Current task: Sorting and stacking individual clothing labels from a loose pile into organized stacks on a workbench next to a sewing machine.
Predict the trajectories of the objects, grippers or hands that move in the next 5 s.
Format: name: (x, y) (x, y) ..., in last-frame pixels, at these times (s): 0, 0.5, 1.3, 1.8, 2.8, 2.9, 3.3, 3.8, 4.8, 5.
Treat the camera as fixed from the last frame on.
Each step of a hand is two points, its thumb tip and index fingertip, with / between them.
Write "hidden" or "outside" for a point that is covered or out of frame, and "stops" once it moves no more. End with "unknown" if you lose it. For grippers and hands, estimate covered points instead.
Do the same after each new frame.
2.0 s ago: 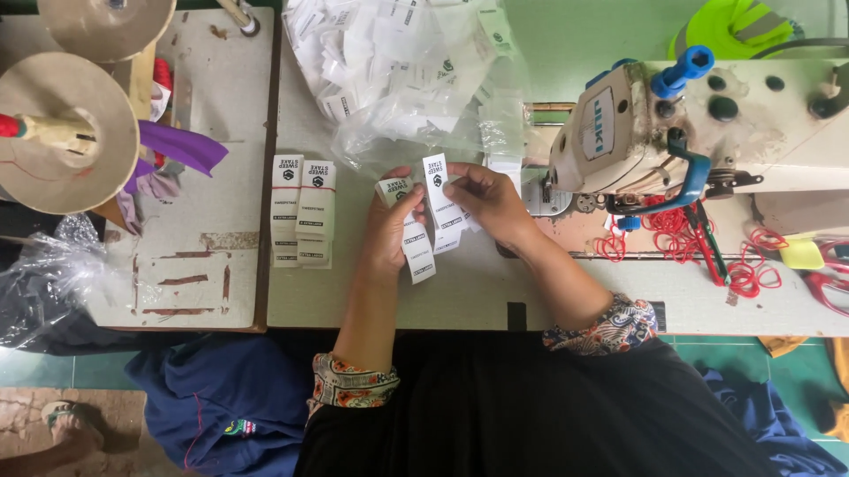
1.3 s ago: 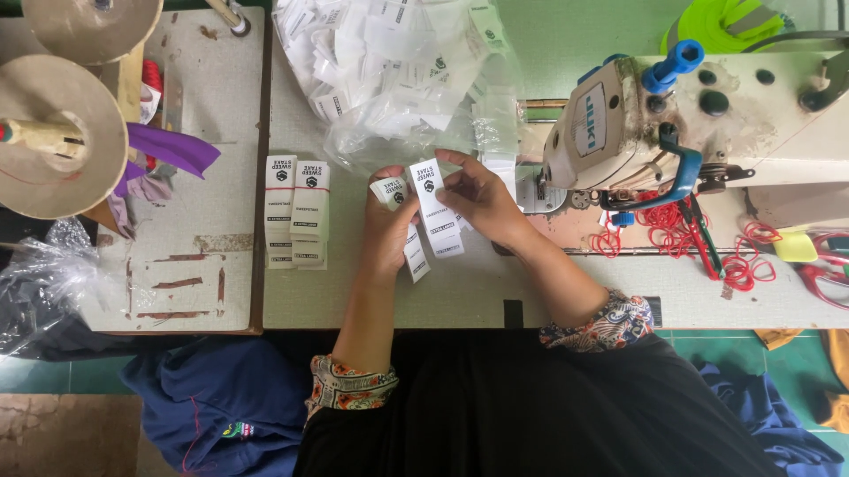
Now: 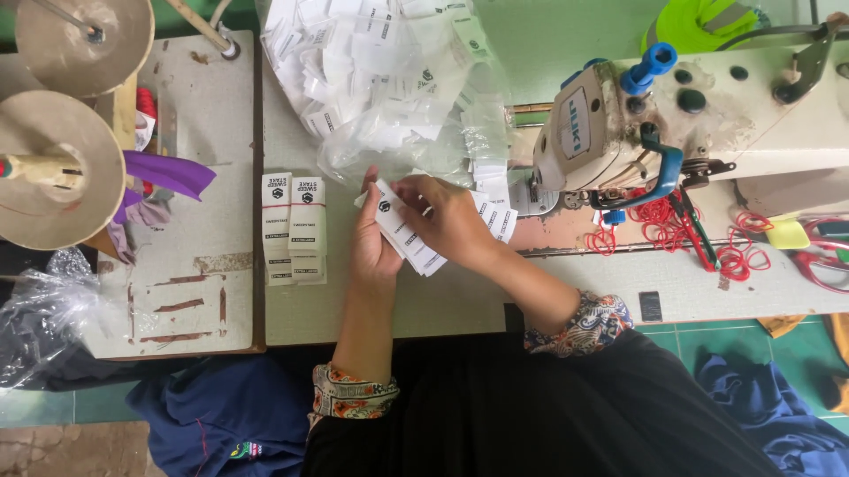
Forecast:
stack of white clothing labels: (405, 236) (378, 217) (393, 233) (409, 248) (392, 228) (394, 226) (385, 234) (391, 236) (393, 236) (401, 244)
white printed clothing label: (405, 227) (378, 217) (393, 233) hidden hidden hidden hidden hidden hidden hidden
white printed clothing label: hidden (453, 199) (440, 199) (414, 214) (394, 227) (396, 225) (386, 234) (392, 235) (394, 236) hidden
white printed clothing label: hidden hidden hidden hidden (482, 181) (482, 181) (482, 181) (482, 181) (463, 190) (452, 208)
left hand: (369, 183)/(373, 169) (353, 186)/(347, 172) (357, 186)/(372, 173) (362, 189)/(384, 170) (341, 188)/(355, 176) (346, 186)/(358, 175) (355, 189)/(356, 175) (372, 192)/(369, 174) (375, 192)/(372, 174) (384, 190)/(381, 174)
right hand: (404, 208)/(399, 186) (394, 244)/(386, 214) (441, 205)/(438, 182) (420, 207)/(417, 197) (418, 267)/(397, 192) (418, 269)/(395, 196) (438, 235)/(424, 208) (444, 203)/(446, 184) (445, 191)/(443, 185) (431, 205)/(424, 192)

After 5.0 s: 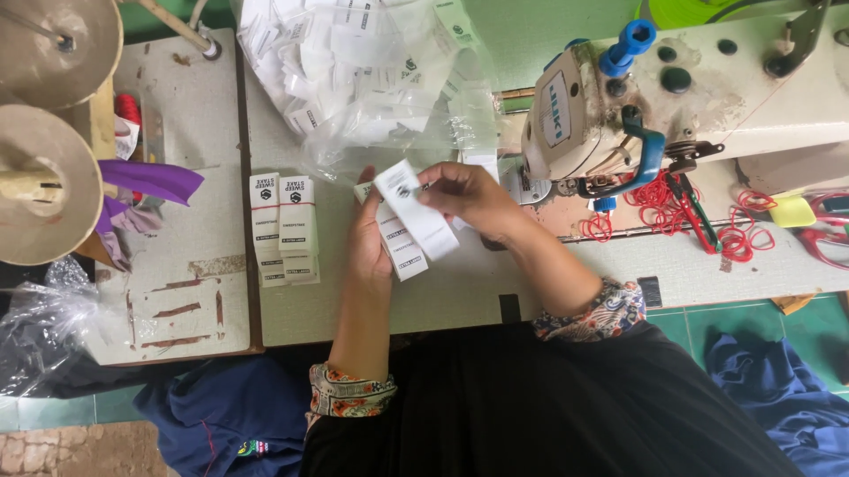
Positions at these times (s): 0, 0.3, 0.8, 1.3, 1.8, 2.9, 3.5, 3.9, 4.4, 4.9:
white printed clothing label: (417, 211) (408, 213) (388, 223) (386, 226) (383, 227) hidden hidden hidden hidden hidden
white printed clothing label: hidden hidden (445, 190) (441, 191) (436, 190) (384, 217) (384, 223) (385, 229) stops
white printed clothing label: hidden hidden hidden hidden hidden (440, 187) (440, 187) (422, 189) (424, 189) (425, 197)
left hand: (375, 185)/(372, 169) (354, 181)/(376, 165) (350, 186)/(348, 170) (352, 190)/(353, 171) (354, 190)/(355, 172) (330, 187)/(358, 168) (355, 185)/(357, 173) (347, 184)/(361, 176) (354, 184)/(367, 176) (371, 183)/(378, 177)
right hand: (421, 199)/(414, 186) (402, 209)/(410, 188) (454, 196)/(457, 175) (452, 208)/(453, 177) (452, 204)/(451, 176) (405, 227)/(395, 207) (442, 187)/(441, 167) (441, 202)/(439, 176) (444, 198)/(435, 170) (439, 185)/(432, 170)

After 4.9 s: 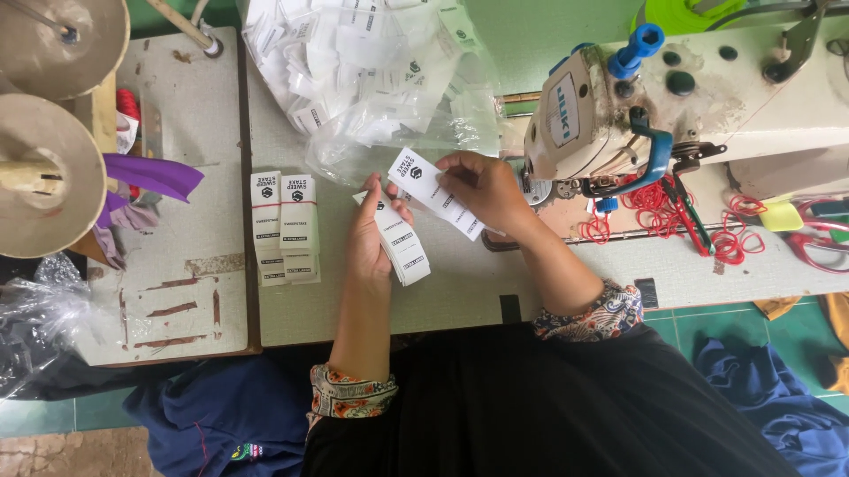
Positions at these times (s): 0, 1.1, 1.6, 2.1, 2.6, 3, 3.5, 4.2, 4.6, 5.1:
white printed clothing label: (436, 193) (396, 229) (389, 220) (374, 227) (369, 231) (374, 231) hidden hidden hidden hidden
white printed clothing label: hidden (437, 183) (437, 183) (437, 183) (437, 183) (426, 184) (384, 205) (384, 235) stops
left hand: (373, 183)/(380, 177) (351, 180)/(369, 171) (349, 179)/(351, 167) (338, 184)/(351, 173) (336, 186)/(351, 174) (337, 186)/(352, 174) (352, 187)/(372, 178) (345, 184)/(357, 176) (347, 183)/(360, 176) (352, 183)/(364, 175)
right hand: (443, 186)/(436, 170) (402, 216)/(405, 210) (395, 225)/(395, 204) (422, 231)/(408, 201) (434, 208)/(436, 186) (443, 198)/(443, 194) (397, 217)/(400, 222) (466, 205)/(472, 187) (464, 206)/(466, 180) (453, 203)/(452, 199)

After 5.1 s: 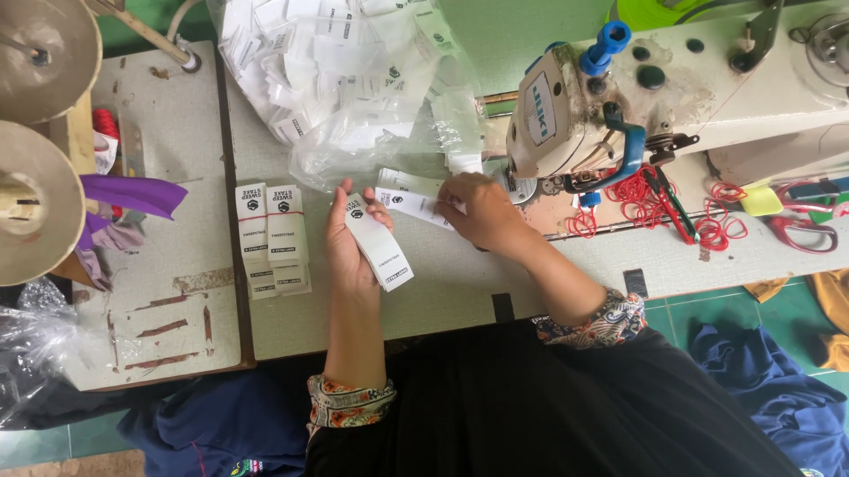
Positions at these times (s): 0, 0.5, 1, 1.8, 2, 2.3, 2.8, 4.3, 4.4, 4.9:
stack of white clothing labels: (375, 244) (383, 245) (379, 239) (379, 241) (376, 240) (381, 241) (386, 239) (380, 239) (382, 239) (401, 244)
white printed clothing label: (422, 207) (371, 215) (372, 226) (376, 237) (374, 237) hidden hidden hidden hidden hidden
white printed clothing label: hidden hidden (434, 193) (421, 200) (419, 195) (382, 204) (383, 232) (380, 239) (382, 238) hidden
left hand: (338, 192)/(351, 183) (320, 195)/(349, 181) (316, 193)/(343, 179) (329, 192)/(338, 188) (312, 199)/(334, 190) (299, 208)/(342, 174) (344, 191)/(345, 176) (344, 189)/(350, 177) (352, 190)/(354, 178) (405, 197)/(378, 182)
right hand: (440, 207)/(440, 202) (387, 214)/(369, 202) (397, 231)/(382, 221) (436, 207)/(431, 190) (429, 193)/(421, 179) (402, 203)/(382, 185) (397, 222)/(374, 199) (442, 193)/(437, 191) (440, 187)/(435, 184) (409, 207)/(408, 204)

